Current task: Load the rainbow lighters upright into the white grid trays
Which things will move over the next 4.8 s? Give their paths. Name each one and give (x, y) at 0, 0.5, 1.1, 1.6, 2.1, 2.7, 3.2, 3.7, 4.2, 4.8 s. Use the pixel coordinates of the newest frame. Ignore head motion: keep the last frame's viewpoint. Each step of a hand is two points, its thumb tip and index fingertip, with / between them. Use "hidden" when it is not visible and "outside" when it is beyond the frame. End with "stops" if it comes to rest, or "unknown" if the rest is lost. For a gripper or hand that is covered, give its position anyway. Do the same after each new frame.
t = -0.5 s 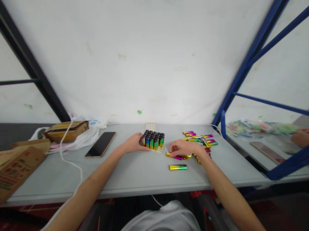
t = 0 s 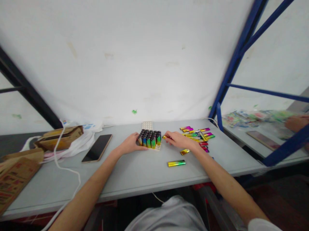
pink-gold lighter: (168, 138) (167, 132) (171, 133) (171, 135) (173, 131) (164, 138) (159, 139) stops
right hand: (164, 140)/(166, 141) (162, 132)/(160, 131) (166, 125)/(166, 136) (166, 125)/(167, 136) (166, 129)/(170, 135) (159, 135)/(163, 140) (157, 144)/(158, 139) (178, 127)/(172, 127) (195, 144)/(189, 144) (195, 156)/(187, 155)

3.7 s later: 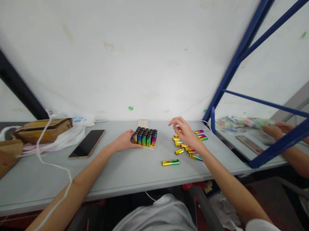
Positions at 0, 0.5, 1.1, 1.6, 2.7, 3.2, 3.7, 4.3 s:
green-gold lighter: (170, 162) (170, 162) (170, 162) (172, 156) (169, 133) (160, 140) (153, 142) (152, 143)
right hand: (176, 128)/(170, 127) (191, 145)/(185, 144) (189, 156)/(182, 155) (177, 159)/(176, 155) (163, 130)/(168, 138) (157, 136)/(161, 141) (150, 145)/(156, 147) (149, 130)/(148, 129)

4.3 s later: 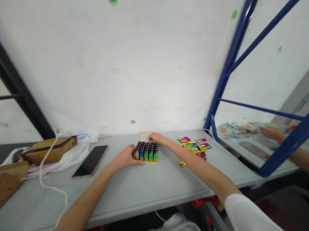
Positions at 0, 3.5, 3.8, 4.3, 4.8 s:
white grid tray: (147, 155) (153, 139) stops
white grid tray: (146, 137) (161, 157) stops
pink-gold lighter: hidden (185, 140) (183, 139) (176, 127) (166, 138)
left hand: (144, 164)/(139, 154) (138, 173)/(143, 169) (154, 153)/(153, 158) (147, 150)/(143, 158) (147, 148)/(148, 152)
right hand: (151, 142)/(150, 142) (186, 136)/(184, 137) (183, 139)/(182, 140) (175, 127)/(175, 127) (164, 133)/(166, 138)

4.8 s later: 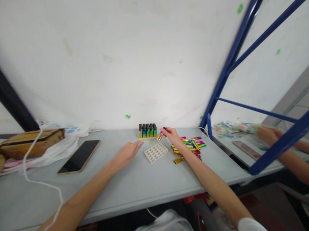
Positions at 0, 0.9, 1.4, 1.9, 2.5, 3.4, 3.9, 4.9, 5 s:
pink-gold lighter: (162, 134) (161, 139) (160, 140) (159, 140) (149, 146) stops
pink-gold lighter: hidden hidden hidden hidden hidden hidden (180, 139) (164, 134) (161, 137)
left hand: (142, 144)/(142, 147) (140, 142)/(134, 152) (139, 142)/(134, 153) (139, 143)/(134, 153) (139, 144)/(134, 151) (139, 139)/(141, 141) (140, 139)/(138, 148) (149, 160)/(147, 149) (150, 160)/(147, 148)
right hand: (161, 129)/(162, 135) (160, 129)/(161, 141) (159, 130)/(159, 142) (159, 131)/(156, 142) (149, 143)/(149, 142) (165, 132)/(163, 130) (179, 140)/(177, 140) (163, 128)/(162, 136) (161, 131)/(158, 136)

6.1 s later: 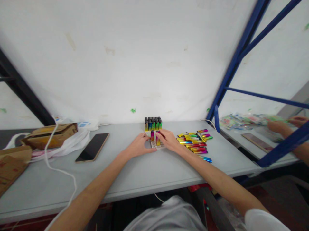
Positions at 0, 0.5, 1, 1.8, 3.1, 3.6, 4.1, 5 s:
rainbow lighter: hidden hidden hidden (171, 127) (163, 135) (161, 136) (155, 140) (153, 140)
right hand: (156, 134)/(159, 139) (153, 138)/(154, 138) (172, 129)/(171, 130) (168, 126)/(167, 126) (158, 133)/(163, 139) (158, 133)/(160, 138) (154, 139)/(155, 142) (179, 117)/(174, 116)

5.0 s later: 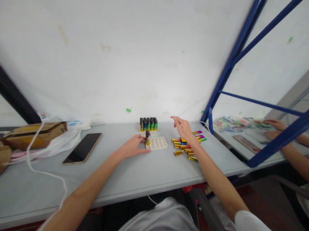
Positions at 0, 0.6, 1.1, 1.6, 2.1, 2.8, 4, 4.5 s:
pink-gold lighter: hidden hidden (181, 130) (181, 130) (182, 128) (183, 124) (161, 135) (153, 141)
right hand: (174, 118)/(170, 117) (188, 136)/(188, 131) (183, 125)/(179, 122) (183, 124)/(178, 126) (178, 128)/(181, 129) (181, 124)/(180, 123) (156, 132)/(159, 140) (150, 137)/(153, 142)

